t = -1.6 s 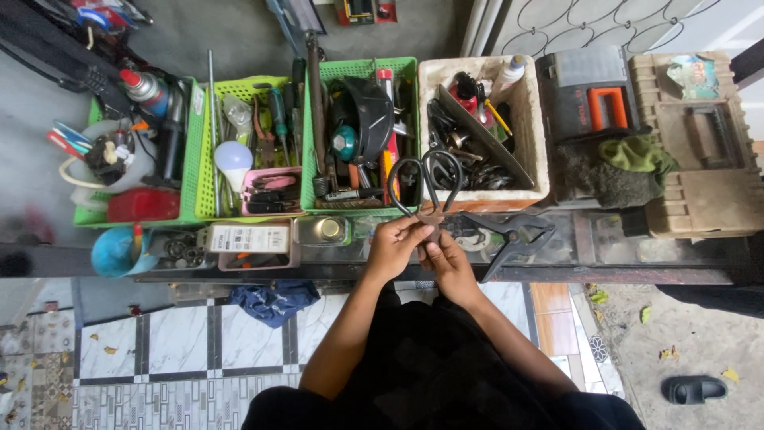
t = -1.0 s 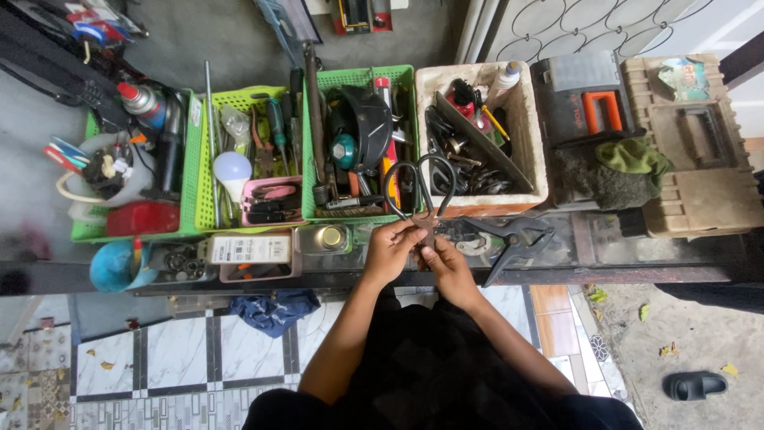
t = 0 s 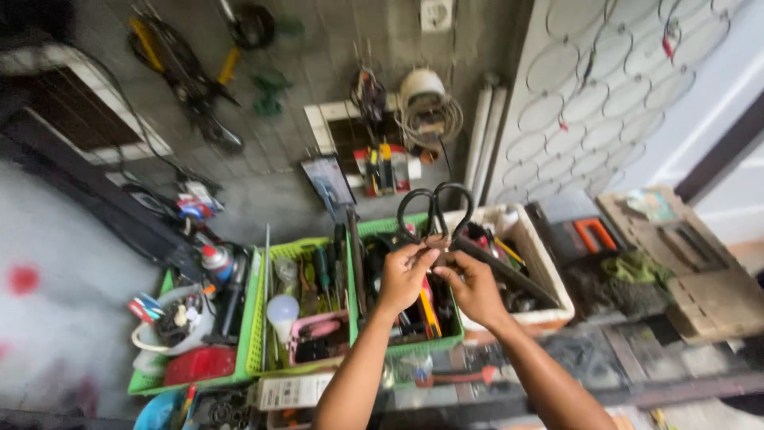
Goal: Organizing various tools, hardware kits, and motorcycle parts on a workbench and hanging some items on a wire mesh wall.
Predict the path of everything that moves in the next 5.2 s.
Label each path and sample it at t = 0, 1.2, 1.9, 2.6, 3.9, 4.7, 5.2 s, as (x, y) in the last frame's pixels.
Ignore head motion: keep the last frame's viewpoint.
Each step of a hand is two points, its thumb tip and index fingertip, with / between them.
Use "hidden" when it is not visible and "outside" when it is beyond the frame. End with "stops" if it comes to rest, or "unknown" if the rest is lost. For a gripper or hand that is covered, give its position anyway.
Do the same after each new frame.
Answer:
large black-handled scissors: (436, 228) (427, 31) (426, 23) (433, 40) (439, 41) hidden hidden
left hand: (435, 253)/(442, 243) (421, 79)/(417, 62) (415, 79)/(413, 57) (417, 86)/(417, 64) (431, 107)/(421, 76) (435, 175)/(427, 147) (445, 266)/(440, 241)
right hand: (439, 272)/(439, 265) (428, 91)/(429, 84) (429, 69)/(428, 64) (436, 77)/(441, 72) (458, 93)/(456, 78) (474, 178)/(472, 150) (478, 261)/(473, 239)

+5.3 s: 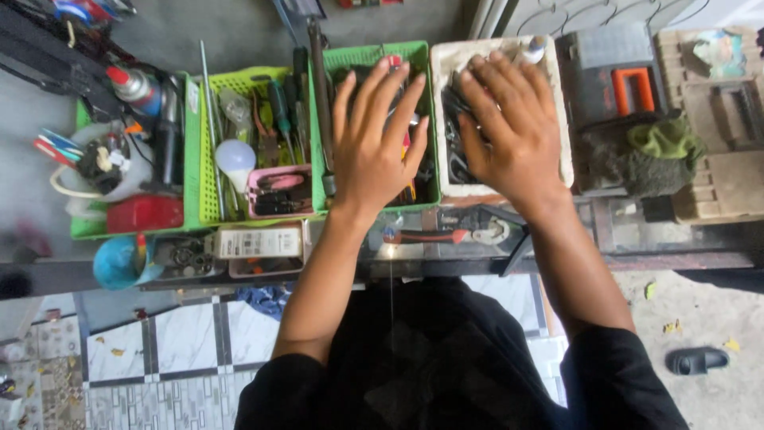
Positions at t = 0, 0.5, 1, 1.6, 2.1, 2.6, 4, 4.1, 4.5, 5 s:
hook-jaw wrench with red and black handle: (448, 235) (448, 235) (448, 235) (453, 233) (457, 236) (480, 214) (436, 159) (437, 154) (435, 129) (444, 137)
left hand: (425, 117)/(420, 79) (449, 213)/(449, 196) (444, 246)/(448, 226) (438, 241)/(445, 230) (446, 251)/(447, 231) (459, 235)/(452, 214) (434, 192)/(416, 178) (435, 189)/(417, 174) (433, 170)/(414, 153) (437, 180)/(421, 160)
right hand: (466, 113)/(465, 77) (468, 206)/(466, 183) (463, 246)/(457, 228) (463, 241)/(459, 229) (471, 249)/(466, 228) (484, 228)/(504, 206) (458, 127)/(455, 118) (457, 121)/(455, 107) (456, 117)/(450, 105) (485, 113)/(466, 115)

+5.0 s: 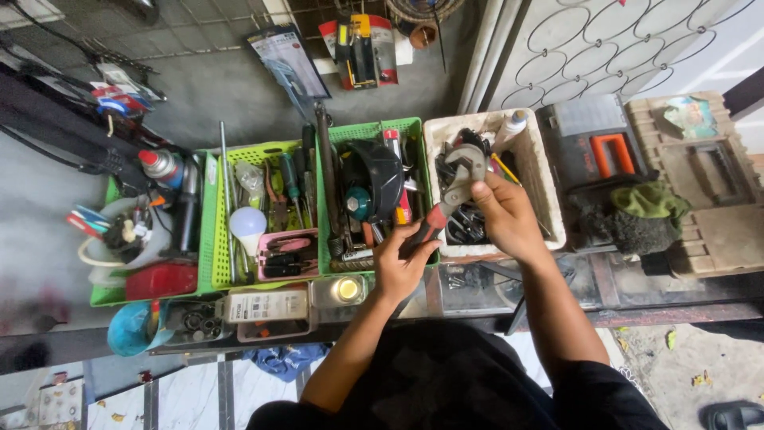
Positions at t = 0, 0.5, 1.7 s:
hook-jaw wrench with red and black handle: (441, 210) (443, 170) outside
left hand: (438, 243)/(421, 225) (444, 209)/(429, 190) (395, 11)/outside
right hand: (475, 184)/(459, 185) (439, 199)/(445, 194) outside

